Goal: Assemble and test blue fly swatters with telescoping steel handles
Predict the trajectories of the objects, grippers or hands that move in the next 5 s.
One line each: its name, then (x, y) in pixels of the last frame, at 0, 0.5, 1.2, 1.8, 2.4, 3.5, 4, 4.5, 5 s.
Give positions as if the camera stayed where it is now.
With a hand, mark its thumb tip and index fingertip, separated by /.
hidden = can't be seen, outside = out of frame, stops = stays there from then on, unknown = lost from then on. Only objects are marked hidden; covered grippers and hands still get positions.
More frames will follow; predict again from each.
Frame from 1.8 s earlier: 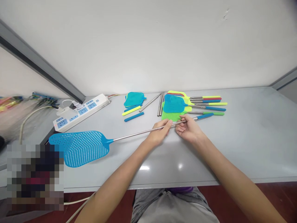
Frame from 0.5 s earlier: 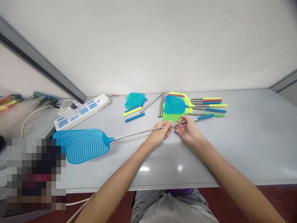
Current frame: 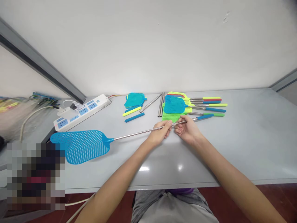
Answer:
right hand: (180, 116)/(183, 120) (180, 116)/(183, 121) (179, 118)/(183, 121) (179, 118)/(183, 122) (179, 119)/(183, 122) (180, 119)/(185, 122) (181, 119)/(187, 124) stops

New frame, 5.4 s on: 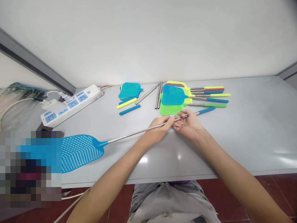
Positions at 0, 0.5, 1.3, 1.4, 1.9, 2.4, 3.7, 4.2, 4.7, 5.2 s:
blue fly swatter with extended steel handle: (133, 134) (133, 134) (133, 134) (133, 134) (133, 135) (133, 135) (133, 136) (131, 133) (137, 128) (159, 111)
left hand: (174, 117)/(170, 128) (174, 118)/(170, 129) (175, 118)/(170, 129) (174, 117)/(170, 129) (174, 118)/(170, 129) (174, 118)/(171, 128) (175, 118)/(171, 129) (172, 117)/(173, 128) (172, 115)/(169, 131) (154, 105)/(152, 117)
right hand: (180, 112)/(186, 116) (180, 112)/(186, 116) (180, 112)/(186, 116) (180, 112)/(186, 116) (180, 112)/(186, 116) (180, 112)/(187, 116) (180, 112)/(187, 117) (177, 112)/(181, 119) (177, 109)/(178, 118) (190, 103)/(190, 109)

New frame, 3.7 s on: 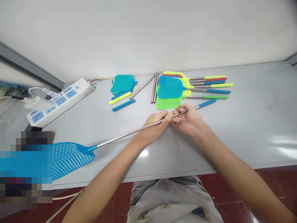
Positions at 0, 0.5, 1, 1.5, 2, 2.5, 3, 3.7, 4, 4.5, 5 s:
blue fly swatter with extended steel handle: (127, 134) (125, 131) (130, 126) (154, 107) (156, 107) (150, 108) (147, 111) (146, 110) (145, 110) (145, 111) (143, 114)
left hand: (172, 114)/(168, 125) (169, 112)/(170, 124) (169, 110)/(165, 128) (149, 99)/(147, 114) (148, 99)/(145, 114) (146, 102)/(144, 115) (149, 102)/(146, 118) (147, 103)/(147, 115) (148, 103)/(148, 114) (151, 104)/(156, 118) (156, 107)/(158, 121)
right hand: (178, 107)/(185, 111) (175, 107)/(179, 114) (174, 103)/(175, 114) (189, 96)/(189, 103) (194, 95)/(197, 103) (197, 94)/(197, 102) (200, 96)/(201, 103) (193, 99)/(197, 105) (190, 102)/(194, 106) stops

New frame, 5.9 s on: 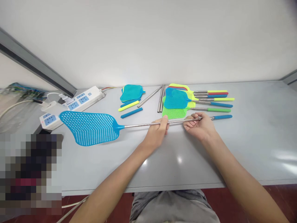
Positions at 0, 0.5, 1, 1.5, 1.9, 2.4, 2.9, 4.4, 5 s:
blue fly swatter with extended steel handle: (149, 125) (149, 126) (149, 126) (148, 129) (147, 129) (148, 120) (146, 118) (161, 112) (153, 113)
left hand: (166, 116)/(167, 132) (167, 118)/(168, 132) (167, 118)/(169, 132) (169, 120)/(169, 134) (170, 120)/(171, 135) (160, 114)/(163, 126) (152, 110)/(157, 124) (136, 102)/(138, 117) (130, 101)/(136, 117)
right hand: (194, 114)/(199, 118) (194, 114)/(199, 117) (194, 114)/(198, 117) (194, 114)/(199, 118) (194, 114)/(199, 118) (189, 111)/(187, 115) (185, 107)/(183, 115) (209, 98)/(204, 111) (200, 102)/(200, 111)

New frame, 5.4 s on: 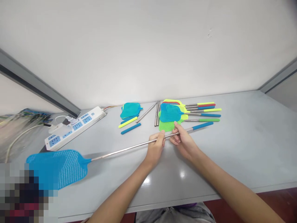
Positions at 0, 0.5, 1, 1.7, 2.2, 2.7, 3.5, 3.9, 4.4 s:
blue fly swatter with extended steel handle: (132, 147) (131, 148) (132, 146) (131, 148) (130, 150) (130, 152) (129, 156) stops
left hand: (164, 131)/(163, 146) (169, 132)/(168, 148) (168, 133)/(165, 145) (169, 133)/(165, 145) (169, 133)/(165, 145) (169, 133)/(165, 146) (171, 134)/(168, 148) stops
right hand: (176, 122)/(176, 132) (171, 126)/(172, 136) (172, 126)/(173, 133) (172, 126)/(175, 133) (173, 127)/(177, 133) (173, 127)/(178, 133) (173, 129)/(179, 135) stops

